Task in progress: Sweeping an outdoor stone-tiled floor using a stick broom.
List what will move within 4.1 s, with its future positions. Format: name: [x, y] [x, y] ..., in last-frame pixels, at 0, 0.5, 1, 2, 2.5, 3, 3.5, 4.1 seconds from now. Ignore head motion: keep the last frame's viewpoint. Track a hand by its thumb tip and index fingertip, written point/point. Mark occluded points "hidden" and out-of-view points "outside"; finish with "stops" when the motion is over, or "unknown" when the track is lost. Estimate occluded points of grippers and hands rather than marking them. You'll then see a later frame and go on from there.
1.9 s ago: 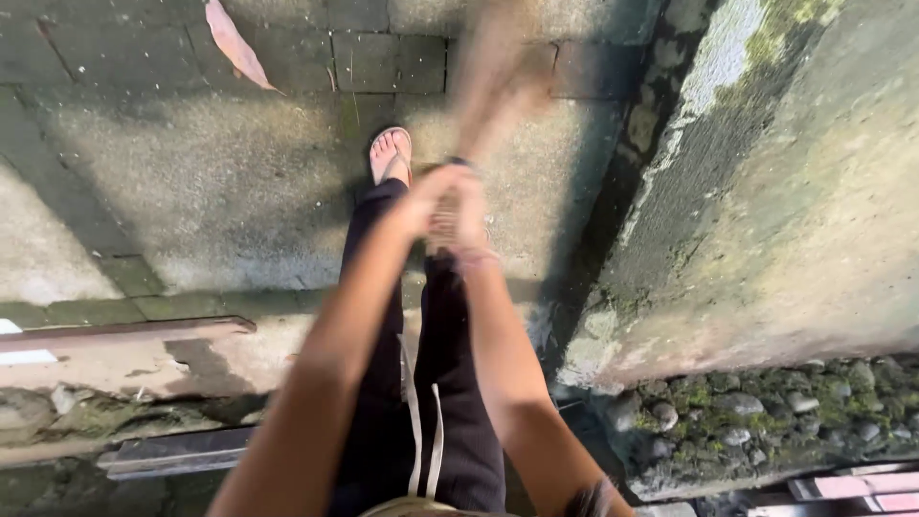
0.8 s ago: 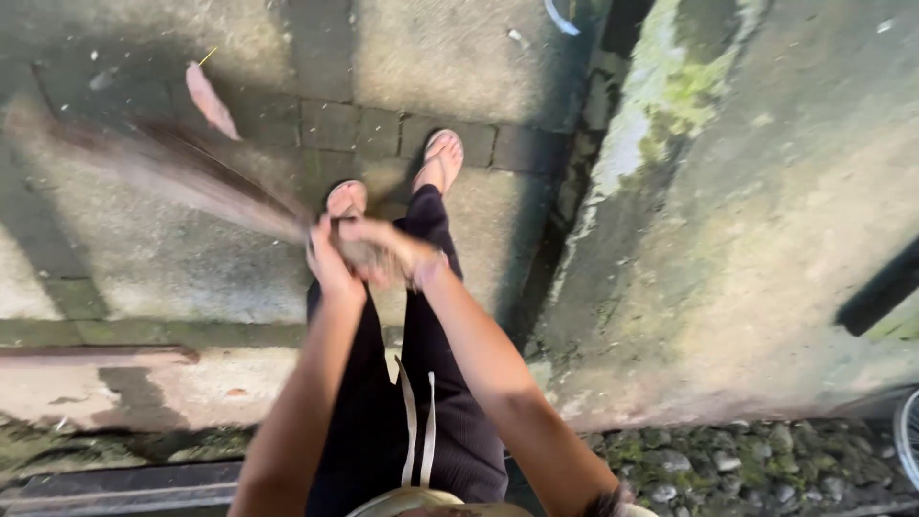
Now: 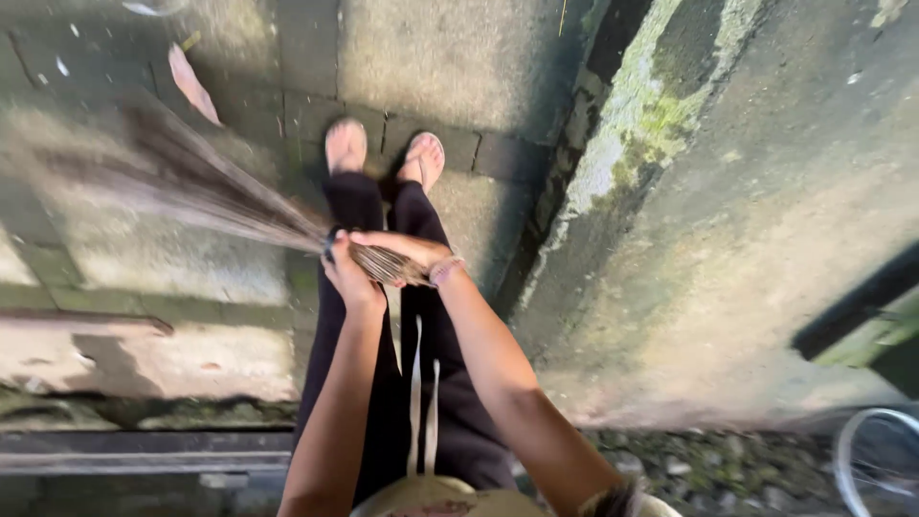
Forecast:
stick broom: [251, 208] [515, 118] [160, 147] [301, 6] outside outside outside outside
left hand: [345, 236]/[346, 233] [521, 169]/[513, 177] [259, 162]/[270, 164] [398, 79]/[406, 89] outside [543, 39]/[556, 54] [331, 12]/[334, 35] outside
right hand: [368, 236]/[372, 267] [519, 173]/[494, 177] [282, 163]/[290, 188] [395, 97]/[387, 127] outside/[344, 16] [539, 71]/[529, 99] outside/[361, 51] outside

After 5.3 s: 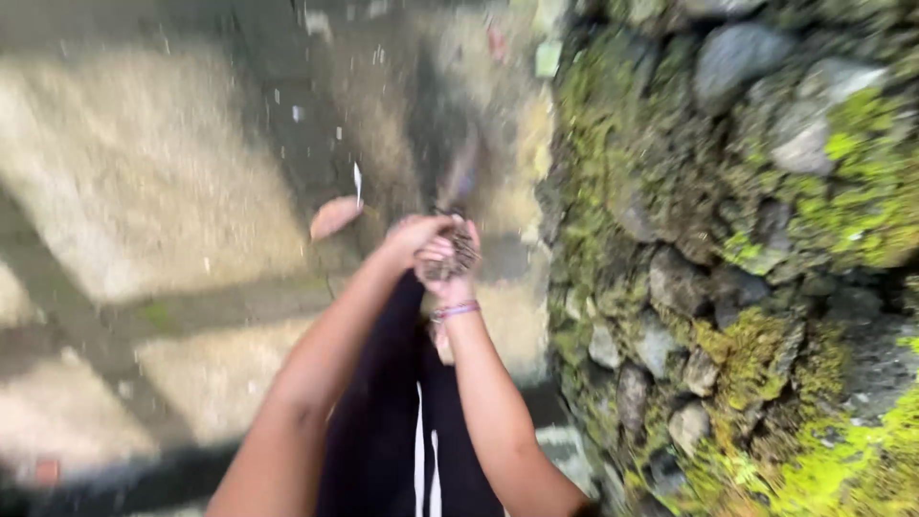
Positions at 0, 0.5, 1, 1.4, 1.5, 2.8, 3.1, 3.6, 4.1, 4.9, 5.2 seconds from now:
stick broom: [455, 201] [556, 255] [479, 2] [572, 143] [575, 156] [368, 156] [391, 344] [380, 310] [415, 434] [237, 300] [382, 455]
large pinkish dry leaf: [335, 217] [335, 217] [335, 217] [335, 217] [335, 217] [254, 98] outside stops
left hand: [460, 227]/[458, 240] [566, 314]/[562, 331] [481, 63]/[483, 60] [590, 184]/[599, 197] [591, 170]/[603, 177] [439, 163]/[455, 151] [449, 356]/[452, 339] [419, 301]/[420, 290] [452, 424]/[441, 415] [297, 298]/[307, 288] [371, 358]/[381, 353]
right hand: [474, 228]/[456, 235] [578, 322]/[560, 327] [522, 38]/[488, 60] [622, 169]/[597, 183] [618, 156]/[597, 168] [442, 193]/[450, 166] [464, 367]/[471, 351] [424, 312]/[436, 298] [456, 437]/[459, 422] [336, 337]/[329, 312] [369, 476]/[368, 456]

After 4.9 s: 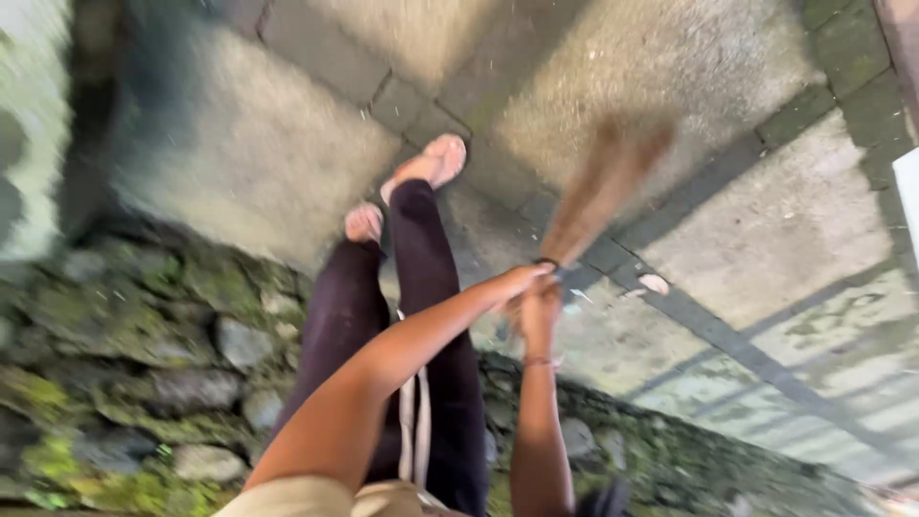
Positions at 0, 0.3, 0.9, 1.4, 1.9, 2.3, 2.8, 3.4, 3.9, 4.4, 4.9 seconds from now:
stick broom: [586, 213] [254, 103] [624, 164] outside outside outside outside outside outside outside outside
left hand: [548, 270]/[548, 288] [439, 239]/[430, 239] [595, 218]/[598, 228] [421, 49]/[431, 34] [518, 90]/[534, 97] outside outside/[632, 9] [640, 11]/[608, 43] outside outside outside
right hand: [507, 287]/[522, 286] [325, 201]/[344, 195] [576, 219]/[562, 230] [412, 13]/[418, 20] [516, 70]/[516, 101] outside outside outside/[637, 5] outside outside outside

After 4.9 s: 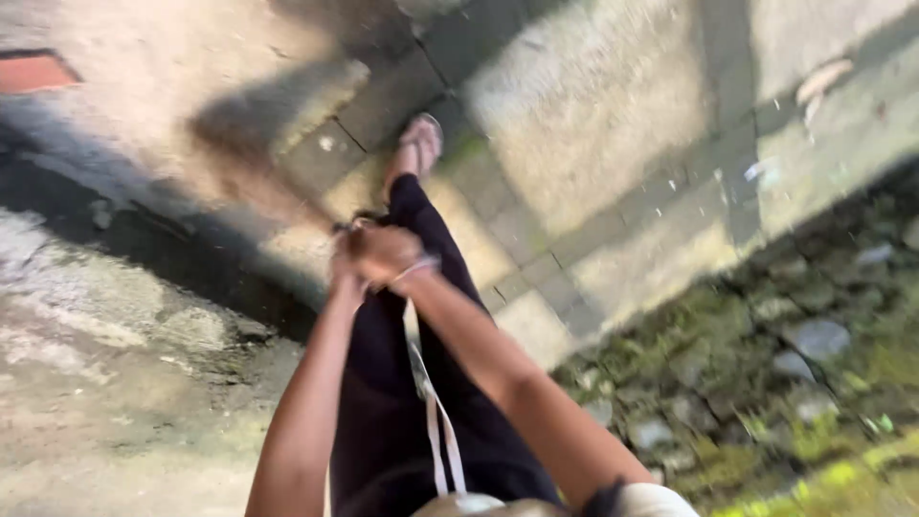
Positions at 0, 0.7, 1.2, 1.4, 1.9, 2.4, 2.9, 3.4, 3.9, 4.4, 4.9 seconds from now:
stick broom: [294, 201] [223, 40] [457, 136] [316, 12] [454, 122] outside outside [481, 126] outside outside outside
left hand: [358, 248]/[375, 242] [272, 148]/[303, 149] [391, 203]/[380, 227] [274, 139]/[283, 157] [375, 181]/[360, 205] [216, 74]/[231, 112] [182, 10]/[220, 67] [418, 166]/[395, 188] [457, 82]/[424, 100] outside/[632, 10] outside
right hand: [355, 262]/[368, 256] [291, 162]/[314, 149] [378, 179]/[405, 193] [251, 120]/[289, 133] [362, 163]/[386, 171] [211, 77]/[240, 108] [167, 19]/[228, 26] [400, 167]/[406, 177] [456, 79]/[443, 84] outside outside

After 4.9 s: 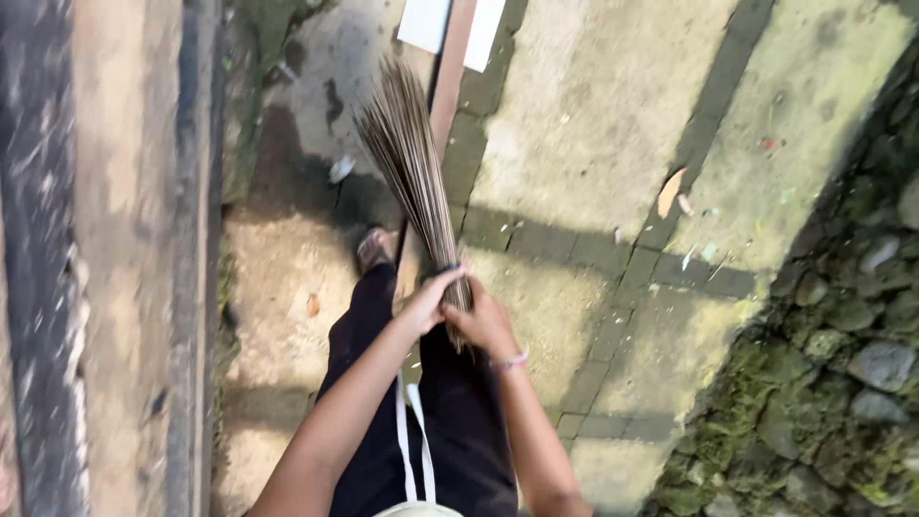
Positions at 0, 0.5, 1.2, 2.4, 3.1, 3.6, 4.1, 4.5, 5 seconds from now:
stick broom: [424, 201] outside [431, 80] [388, 231] [375, 297] [567, 352] [373, 350] [519, 408] [394, 414]
left hand: [462, 271]/[469, 278] [528, 20]/[533, 41] [507, 118]/[514, 117] [451, 231]/[452, 225] [420, 263]/[421, 244] [547, 323]/[532, 309] [391, 315]/[386, 303] [527, 376]/[515, 370] [411, 399]/[401, 383]
right hand: [445, 306]/[467, 276] [520, 36]/[526, 31] [512, 125]/[505, 98] [429, 264]/[428, 253] [436, 298]/[417, 293] [555, 333]/[548, 320] [419, 343]/[419, 328] [536, 399]/[523, 388] [424, 407]/[422, 387]

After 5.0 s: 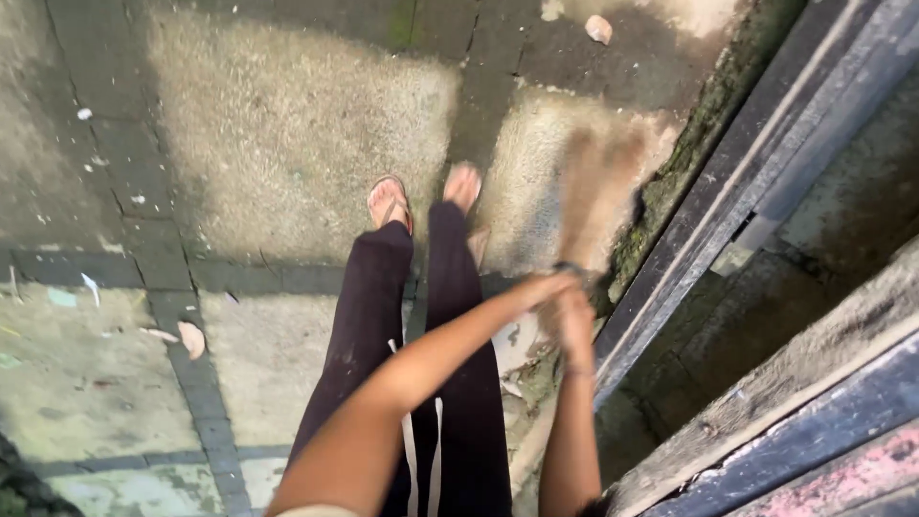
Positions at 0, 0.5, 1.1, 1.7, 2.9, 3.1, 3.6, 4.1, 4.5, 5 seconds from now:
stick broom: [582, 223] [306, 197] [660, 118] [386, 145] outside outside [133, 104] outside [52, 99] outside
left hand: [566, 277]/[569, 280] [362, 255]/[385, 242] [644, 167]/[647, 177] [470, 224]/[482, 218] [484, 115]/[501, 124] [448, 45]/[466, 61] [279, 123]/[318, 101] outside [199, 92]/[205, 58] outside
right hand: [558, 284]/[549, 282] [375, 274]/[391, 255] [642, 168]/[624, 171] [481, 231]/[477, 193] [456, 130]/[460, 109] [409, 45]/[416, 57] [230, 128]/[235, 85] outside [65, 25]/[108, 16] outside

